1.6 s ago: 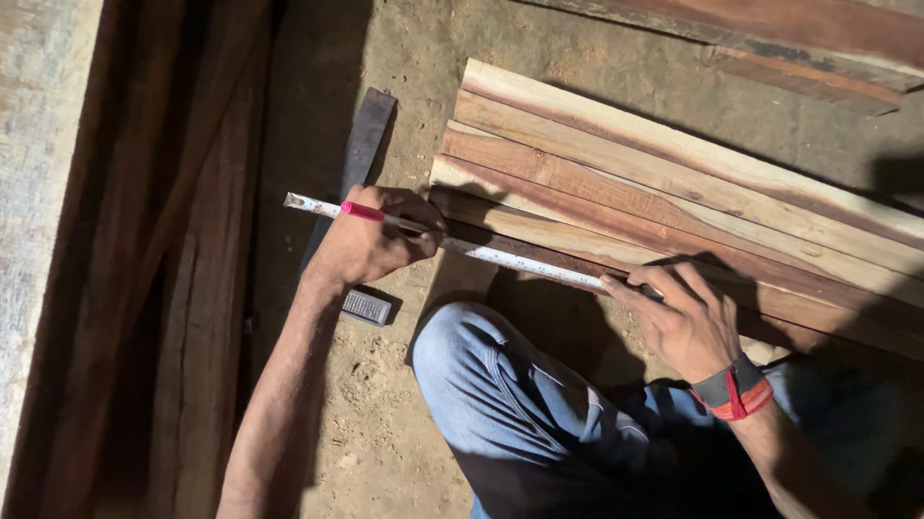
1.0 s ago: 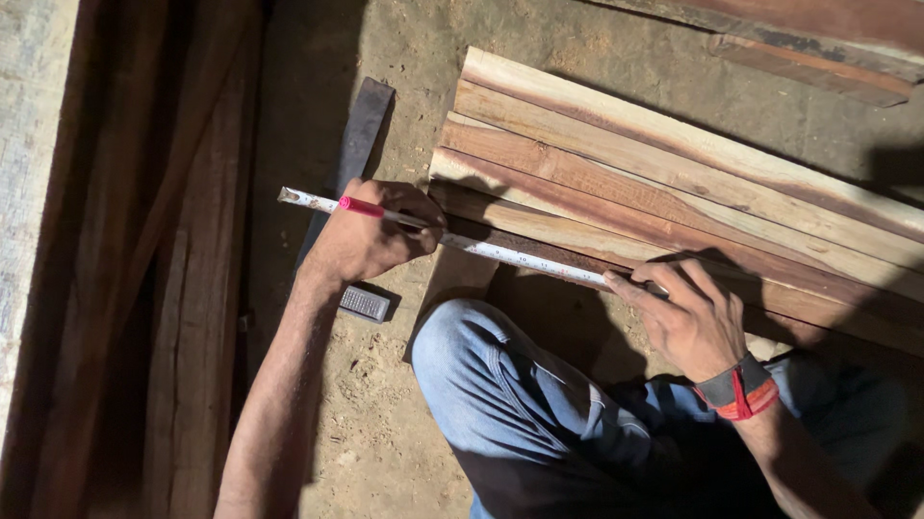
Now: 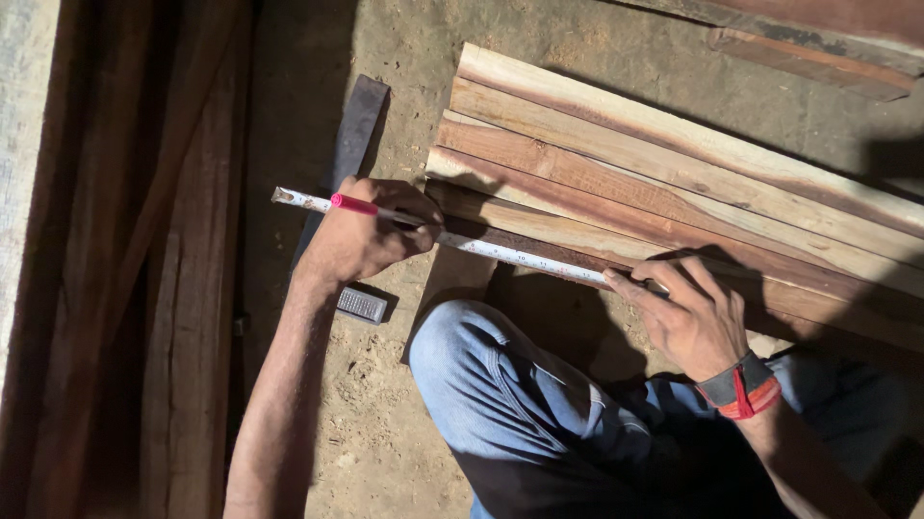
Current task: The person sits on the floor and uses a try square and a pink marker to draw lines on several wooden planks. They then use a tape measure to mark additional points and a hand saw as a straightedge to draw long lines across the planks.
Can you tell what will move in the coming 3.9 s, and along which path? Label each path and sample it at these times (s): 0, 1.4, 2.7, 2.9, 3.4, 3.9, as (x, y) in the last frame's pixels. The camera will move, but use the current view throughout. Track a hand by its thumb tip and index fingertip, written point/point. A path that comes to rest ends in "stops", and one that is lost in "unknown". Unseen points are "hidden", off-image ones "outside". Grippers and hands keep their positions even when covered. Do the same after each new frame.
pink-capped marker pen: (378, 211) (382, 213) (434, 235) (433, 236) (433, 234) (411, 227)
left hand: (419, 232)/(431, 221) (450, 217)/(456, 209) (463, 257)/(481, 242) (461, 255)/(480, 243) (462, 252)/(484, 240) (454, 243)/(464, 240)

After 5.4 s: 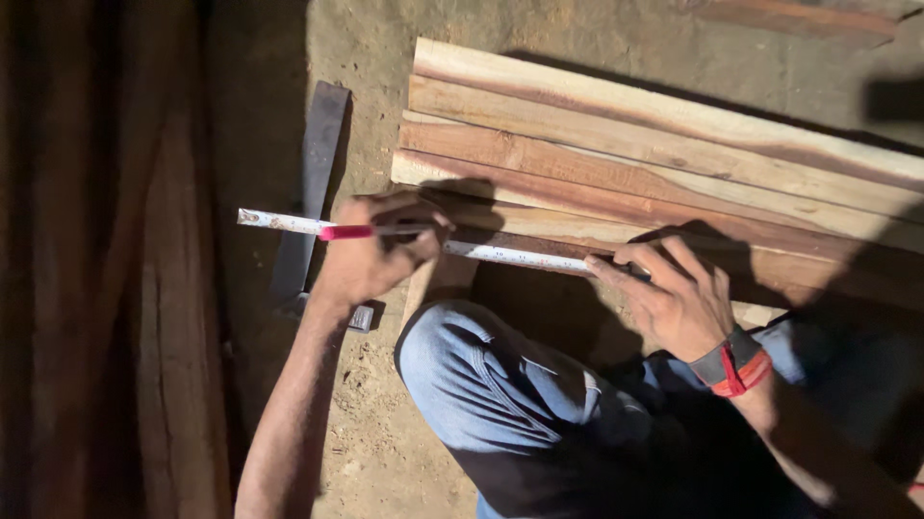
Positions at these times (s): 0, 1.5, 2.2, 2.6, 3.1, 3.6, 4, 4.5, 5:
pink-capped marker pen: (375, 231) (361, 79) (361, 80) (345, 44) outside (382, 10) stops
tape measure with blue case: (465, 249) (490, 65) (487, 67) (484, 73) stops
left hand: (427, 234)/(439, 219) (401, 64)/(395, 44) (400, 66)/(395, 48) (410, 28)/outside (425, 41)/(434, 29) (402, 6)/(427, 41) (409, 41)/(432, 39) (401, 33)/(426, 38) (404, 49)/(429, 43)
right hand: (637, 293)/(591, 261) (670, 127)/(634, 95) (668, 127)/(630, 96) stops

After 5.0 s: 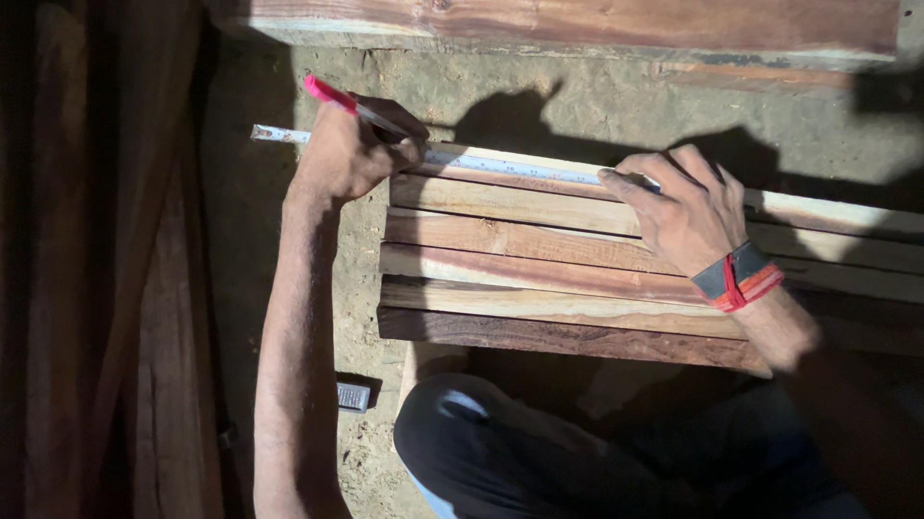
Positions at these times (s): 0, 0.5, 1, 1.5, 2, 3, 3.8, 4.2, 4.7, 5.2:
pink-capped marker pen: (360, 110) (315, 96) (414, 120) (410, 122) (415, 126) (389, 119) (392, 121) (393, 124) (261, 246) (311, 407)
tape measure with blue case: (462, 160) (460, 162) (479, 168) (474, 168) (474, 169) (466, 166) (466, 166) (466, 166) (459, 157) (794, 289)
left hand: (385, 145)/(410, 136) (386, 94)/(397, 90) (455, 158)/(469, 143) (447, 159)/(461, 150) (440, 160)/(461, 148) (435, 153)/(447, 142) (437, 153)/(445, 143) (420, 157)/(448, 144) (284, 170)/(288, 139) (310, 370)/(264, 364)
right hand: (644, 204)/(606, 181) (647, 203)/(605, 181) (646, 208)/(605, 183) (647, 206)/(608, 184) (645, 206)/(608, 186) (645, 201)/(606, 180) (644, 201)/(607, 182) (643, 202)/(606, 183) (656, 206)/(614, 179) (794, 321)/(815, 261)

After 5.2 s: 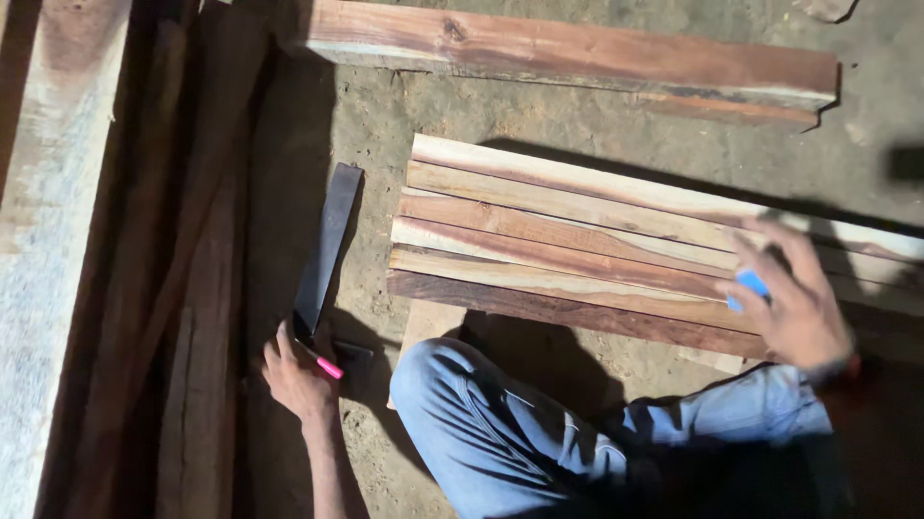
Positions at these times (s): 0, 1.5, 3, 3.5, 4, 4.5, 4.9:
pink-capped marker pen: (319, 360) (349, 501) (463, 356) stops
tape measure with blue case: (748, 290) (657, 369) stops
left hand: (321, 329)/(284, 319) (336, 425)/(323, 410) (468, 318)/(462, 304) (464, 307)/(456, 298) stops
right hand: (719, 290)/(727, 236) outside (521, 152)/(561, 101) (507, 149)/(537, 113) (511, 146)/(541, 109) (508, 149)/(537, 113) (503, 152)/(530, 116)

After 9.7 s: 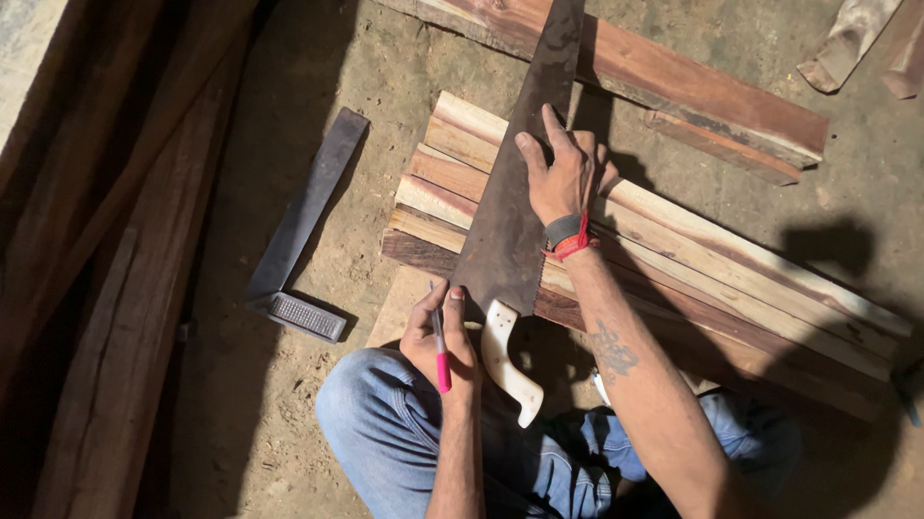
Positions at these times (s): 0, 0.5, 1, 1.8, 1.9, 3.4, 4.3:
pink-capped marker pen: (439, 347) (441, 347) (441, 348) (444, 344) (443, 346) (475, 140) (434, 262)
left hand: (455, 293)/(444, 285) (455, 293)/(444, 284) (456, 293)/(445, 285) (456, 291)/(447, 284) (456, 291)/(446, 284) (492, 142)/(491, 129) (460, 255)/(467, 238)
right hand: (521, 138)/(547, 109) (522, 138)/(546, 108) (522, 138)/(546, 108) (521, 140)/(532, 133) (517, 152)/(531, 133) (483, 254)/(527, 160) (480, 254)/(526, 142)

